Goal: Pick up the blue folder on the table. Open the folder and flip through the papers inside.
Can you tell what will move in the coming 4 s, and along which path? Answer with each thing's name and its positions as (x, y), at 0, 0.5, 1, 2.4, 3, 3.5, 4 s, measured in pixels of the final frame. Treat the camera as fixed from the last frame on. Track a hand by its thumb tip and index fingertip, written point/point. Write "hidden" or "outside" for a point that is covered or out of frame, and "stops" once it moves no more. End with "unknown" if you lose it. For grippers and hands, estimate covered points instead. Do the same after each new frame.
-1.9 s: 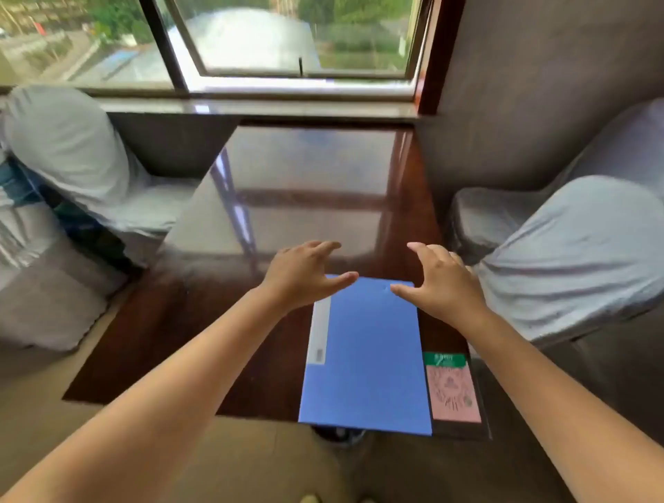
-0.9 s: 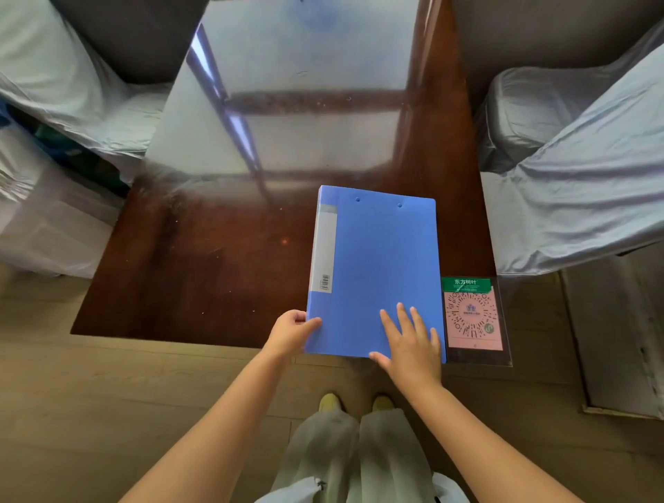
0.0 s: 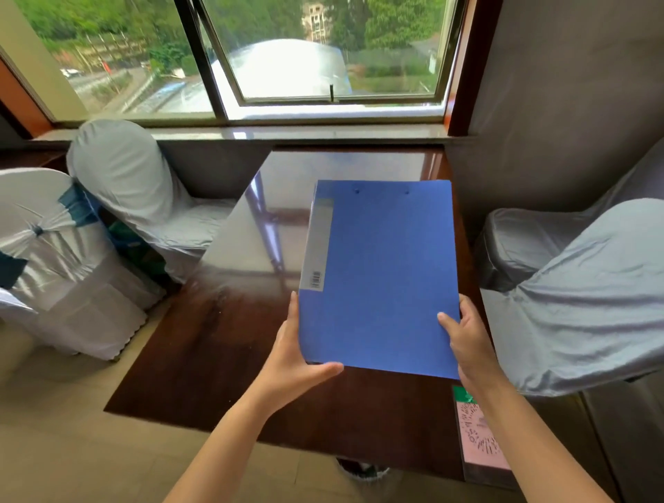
blue folder: (381, 274) (390, 233) (405, 224) (321, 224) (303, 233) (294, 234) (283, 231)
drink menu pages: hidden hidden hidden (343, 220) (321, 222) (317, 226) (309, 222)
left hand: (339, 361)/(300, 289) (344, 328)/(289, 257) (334, 317)/(298, 255) (302, 325)/(306, 302) (293, 328)/(290, 299) (285, 329)/(285, 299) (279, 325)/(276, 295)
right hand: (436, 310)/(432, 292) (508, 261)/(453, 249) (507, 266)/(466, 257) (480, 286)/(494, 231) (455, 284)/(474, 221) (454, 343)/(457, 263) (449, 332)/(452, 270)

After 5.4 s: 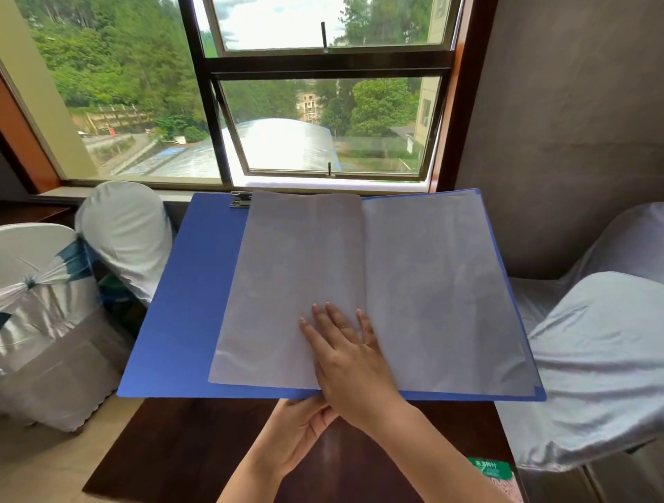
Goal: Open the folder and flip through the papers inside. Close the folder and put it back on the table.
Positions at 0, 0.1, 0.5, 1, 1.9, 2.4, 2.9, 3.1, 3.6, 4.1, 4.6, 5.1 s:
blue folder: (345, 296) (346, 298) (319, 294) (334, 299) (337, 295) (330, 282) (347, 296) (351, 302) (335, 299) (316, 285) (374, 304) (389, 321)
drink menu pages: (365, 294) (362, 295) (345, 291) (355, 296) (362, 288) (364, 278) (377, 294) (371, 298) (357, 299) (343, 290) hidden hidden
left hand: (332, 392)/(339, 360) (330, 395)/(336, 365) (306, 390)/(313, 365) (313, 398)/(321, 368) (324, 394)/(329, 364) (343, 386)/(334, 350) (348, 385)/(337, 341) (337, 392)/(325, 355) (312, 399)/(304, 355) (301, 391)/(301, 358) (298, 344)/(322, 340) (310, 354)/(329, 351)
right hand: (316, 348)/(303, 305) (331, 347)/(320, 303) (499, 382)/(511, 313) (503, 382)/(494, 357) (478, 322)/(466, 277) (326, 349)/(333, 297) (321, 350)/(318, 304) (407, 321)/(420, 272) (489, 357)/(492, 326) (473, 359)/(478, 326) (454, 354)/(452, 323) (474, 357)/(468, 339)

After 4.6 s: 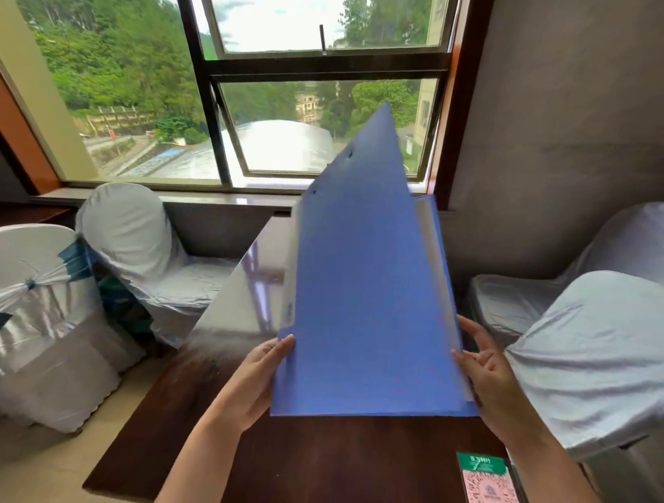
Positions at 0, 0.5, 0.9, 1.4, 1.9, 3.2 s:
blue folder: (368, 301) (383, 317) (389, 392) (383, 428) (381, 429) (396, 441)
left hand: (294, 339)/(318, 336) (306, 349)/(325, 347) (325, 421)/(334, 411) (326, 456)/(328, 445) outside/(349, 468) outside
right hand: (446, 349)/(444, 318) (466, 352)/(460, 334) (459, 444)/(455, 429) (447, 472)/(447, 462) outside/(417, 467) outside/(444, 497)

